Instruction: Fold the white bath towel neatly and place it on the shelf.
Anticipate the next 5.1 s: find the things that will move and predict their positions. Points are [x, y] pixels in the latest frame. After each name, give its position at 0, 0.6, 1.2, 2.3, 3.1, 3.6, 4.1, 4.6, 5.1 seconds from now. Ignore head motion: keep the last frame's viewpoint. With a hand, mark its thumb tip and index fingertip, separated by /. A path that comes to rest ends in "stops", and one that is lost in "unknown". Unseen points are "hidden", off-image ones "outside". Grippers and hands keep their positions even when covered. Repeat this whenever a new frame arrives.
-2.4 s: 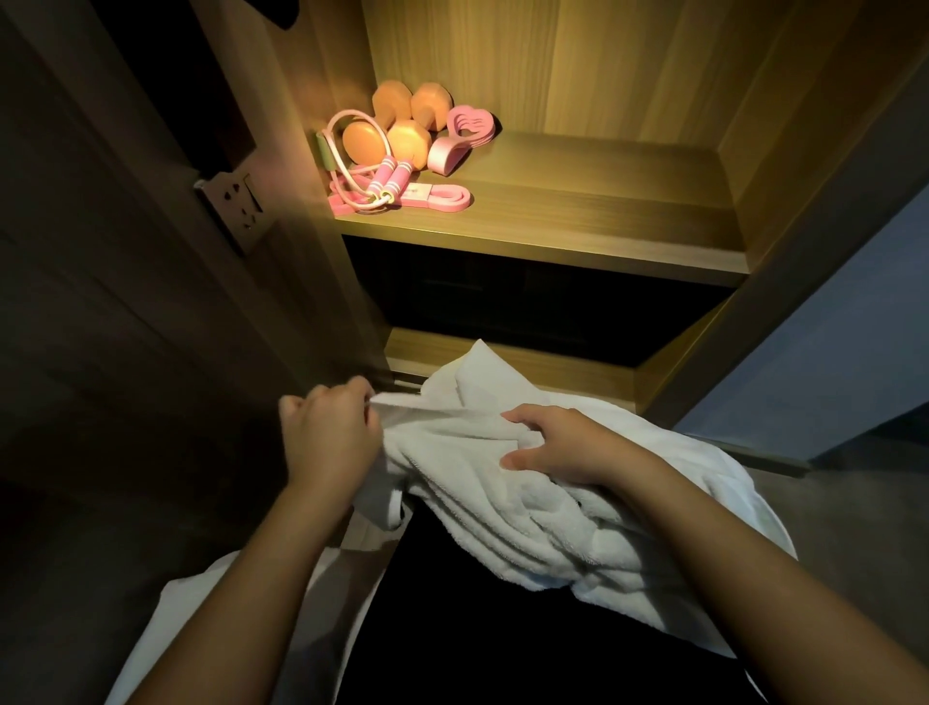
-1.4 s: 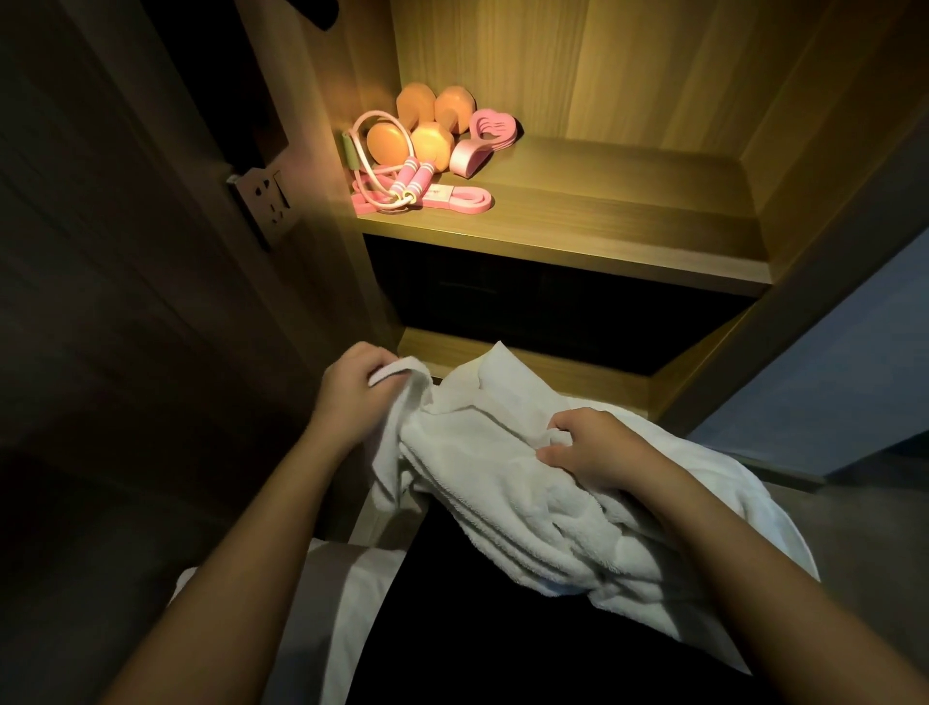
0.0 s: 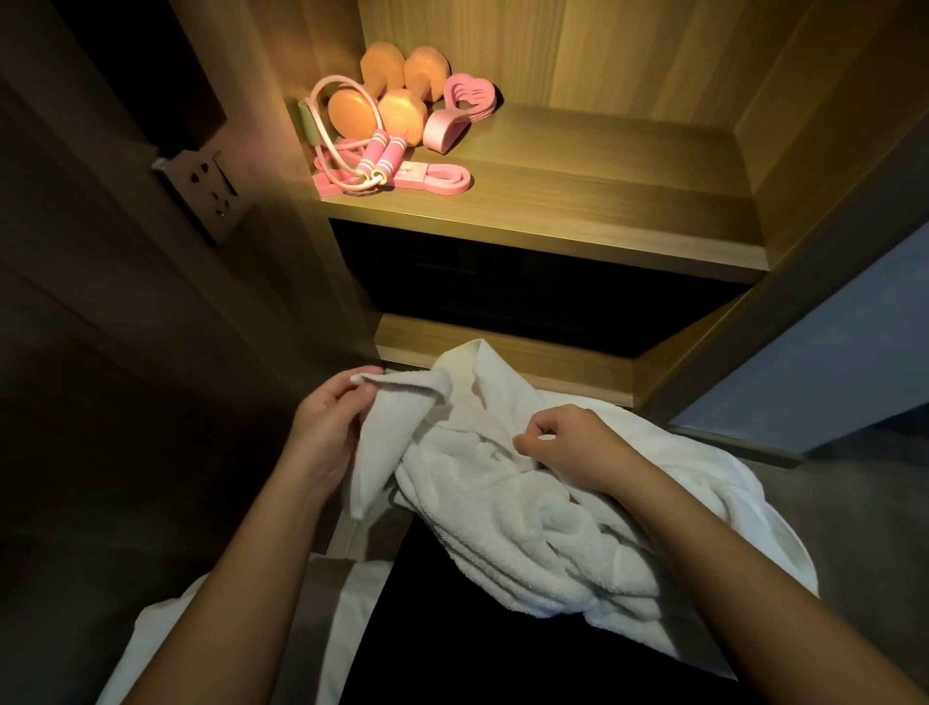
white bath towel: [559, 509] [573, 508] [572, 507] [584, 521] [573, 510] [594, 278] [656, 278] [637, 320] [644, 338]
left hand: [375, 388]/[386, 379] [459, 368]/[457, 370] [456, 345]/[458, 353] [541, 375]/[551, 370] [510, 347]/[511, 359] outside outside/[221, 20] outside outside/[723, 7]
right hand: [517, 437]/[534, 460] [520, 431]/[533, 454] [518, 428]/[529, 451] [551, 391]/[555, 408] [645, 411]/[646, 433] outside outside outside [695, 65]/[721, 98]

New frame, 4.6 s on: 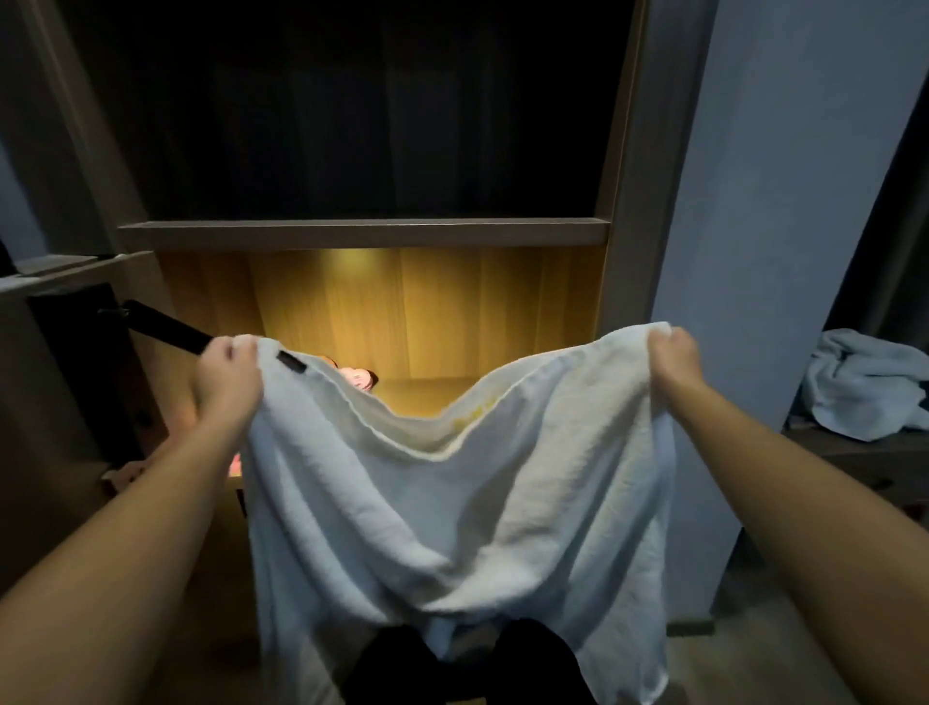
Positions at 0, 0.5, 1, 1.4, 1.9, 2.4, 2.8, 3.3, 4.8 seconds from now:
white bath towel: [464, 509] [454, 516] [460, 512] [443, 515] [446, 521] [456, 532] [442, 495] [466, 511] [466, 517]
left hand: [245, 338]/[256, 359] [439, 352]/[436, 363] [397, 528]/[404, 509] [356, 525]/[364, 523] [432, 384]/[424, 403] [474, 403]/[470, 418] [388, 337]/[390, 356] [391, 338]/[395, 347] [371, 358]/[375, 369]
right hand: [659, 332]/[650, 341] [432, 384]/[454, 390] [461, 375]/[478, 388] [465, 374]/[478, 387] [435, 395]/[451, 407] [476, 359]/[475, 406] [504, 507]/[505, 498] [591, 581]/[592, 578] [707, 693]/[701, 691]

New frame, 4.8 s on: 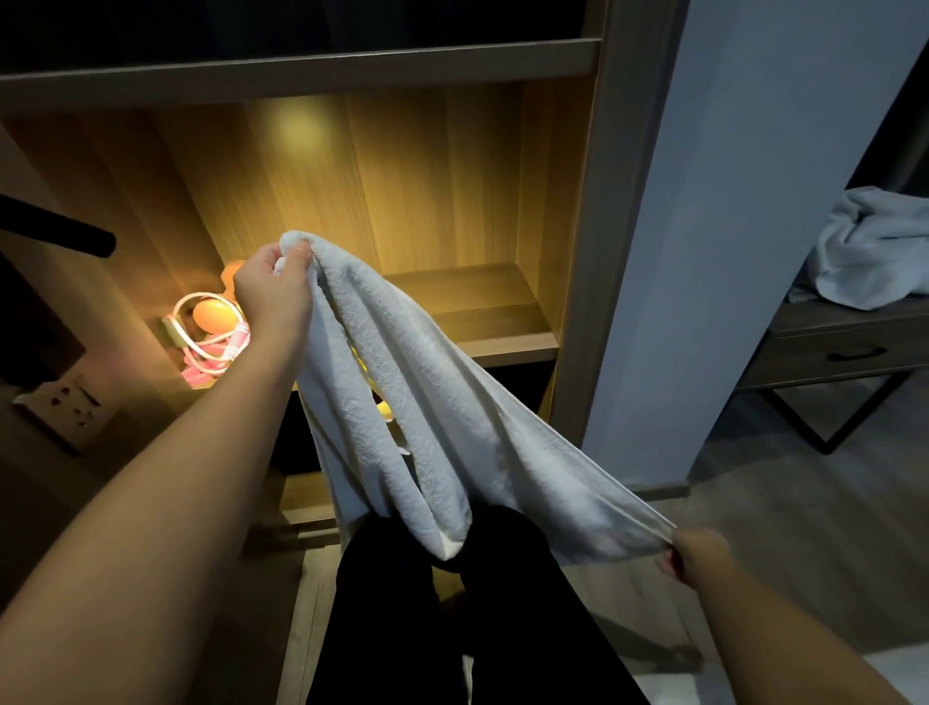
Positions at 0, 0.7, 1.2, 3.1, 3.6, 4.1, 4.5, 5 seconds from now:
white bath towel: [436, 414] [435, 420] [422, 426] [435, 431] [420, 442] [425, 421] [418, 409] [414, 428]
left hand: [301, 243]/[309, 257] [335, 252]/[340, 267] [428, 318]/[411, 336] [253, 257]/[263, 266] [276, 327]/[282, 342] [269, 324]/[268, 321] [386, 318]/[392, 318] [391, 327]/[393, 318]
right hand: [677, 552]/[671, 551] [671, 521]/[669, 525] [450, 330]/[440, 311] [541, 233]/[549, 237] [538, 271]/[527, 268] [551, 303]/[552, 302] [421, 328]/[415, 325] [414, 329]/[410, 316]

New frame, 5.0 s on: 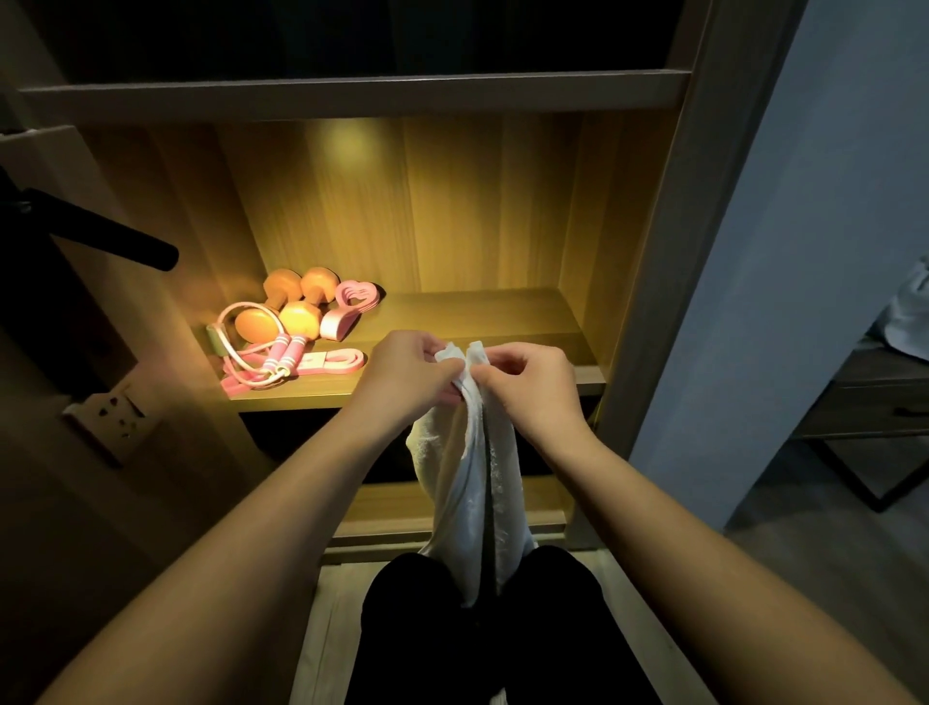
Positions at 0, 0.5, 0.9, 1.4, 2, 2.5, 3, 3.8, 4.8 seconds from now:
white bath towel: [470, 472] [474, 477] [468, 477] [479, 377] [472, 203] [466, 265] [489, 375] [502, 689] [490, 682]
left hand: [453, 362]/[453, 351] [476, 367]/[467, 372] [487, 368]/[469, 367] [507, 277]/[521, 215] [326, 20]/[312, 17] outside [365, 282]/[352, 269] [431, 604]/[411, 595] [393, 661]/[392, 646]
right hand: [476, 365]/[472, 351] [492, 373]/[476, 359] [479, 397]/[474, 374] [516, 196]/[499, 184] outside outside [656, 155]/[621, 172] [614, 567]/[618, 566] [586, 554]/[589, 550]

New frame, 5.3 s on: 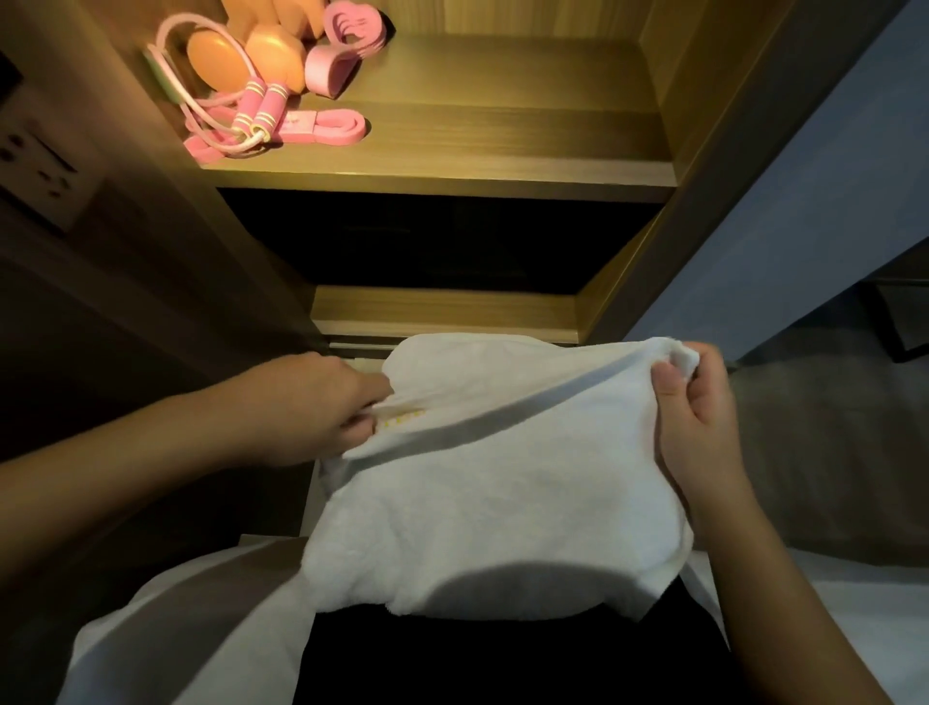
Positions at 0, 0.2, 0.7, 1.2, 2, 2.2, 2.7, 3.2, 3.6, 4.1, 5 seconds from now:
white bath towel: [501, 480] [508, 398] [507, 453] [492, 506] [487, 534] [490, 539] [491, 527] [490, 542] [488, 538] [486, 536] [524, 310]
left hand: [381, 415]/[374, 419] [342, 307]/[313, 299] [312, 471]/[319, 452] [313, 620]/[314, 595] [267, 635]/[290, 609] [281, 646]/[295, 634] [311, 598]/[303, 600] [274, 575]/[268, 587] [328, 648]/[322, 635] [280, 615]/[280, 605] [240, 232]/[217, 204]
right hand: [658, 355]/[656, 345] [743, 266]/[717, 264] [738, 396]/[685, 384] [656, 551]/[631, 531] [705, 619]/[642, 518] [697, 613]/[640, 518] [696, 617]/[635, 517] [708, 622]/[656, 544] [706, 625]/[652, 553] [708, 622]/[659, 551] [864, 190]/[787, 152]

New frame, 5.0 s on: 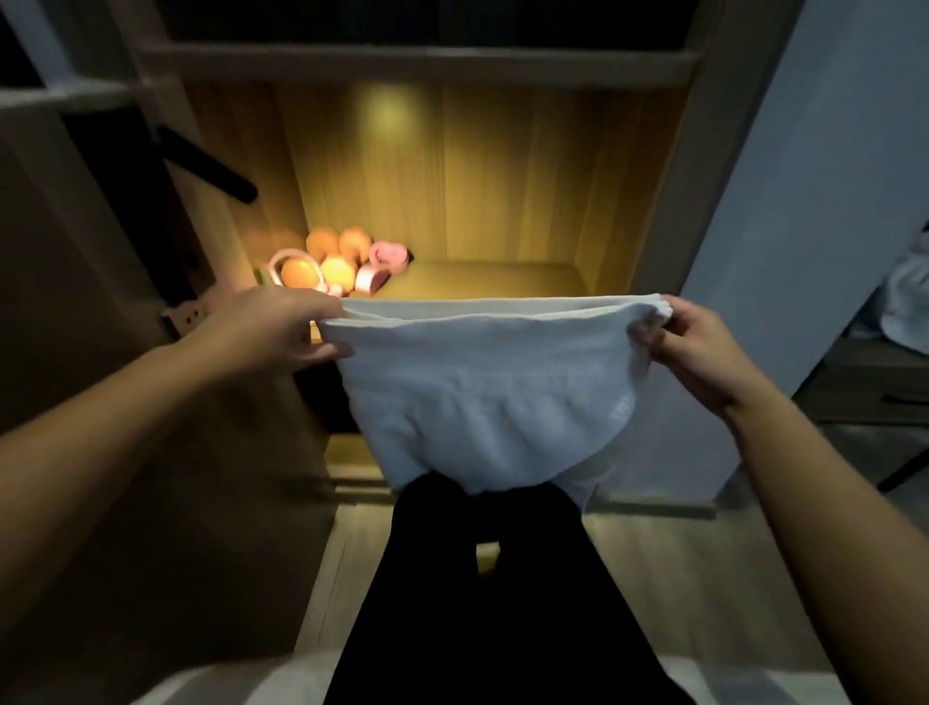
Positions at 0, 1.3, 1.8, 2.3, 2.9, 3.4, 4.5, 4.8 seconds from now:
white bath towel: [493, 392] [499, 335] [491, 308] [492, 325] [487, 276] [497, 237] [496, 436] [494, 519]
left hand: [340, 356]/[333, 341] [382, 197]/[363, 203] [378, 183]/[363, 185] [377, 184]/[368, 187] [362, 86]/[366, 96] [379, 59]/[380, 64] [21, 125]/[87, 173] [320, 314]/[331, 339]
right hand: [625, 325]/[614, 316] [613, 201]/[615, 201] [610, 181]/[612, 181] [613, 186]/[618, 186] [625, 89]/[617, 98] [657, 80]/[649, 100] outside [669, 337]/[670, 371]

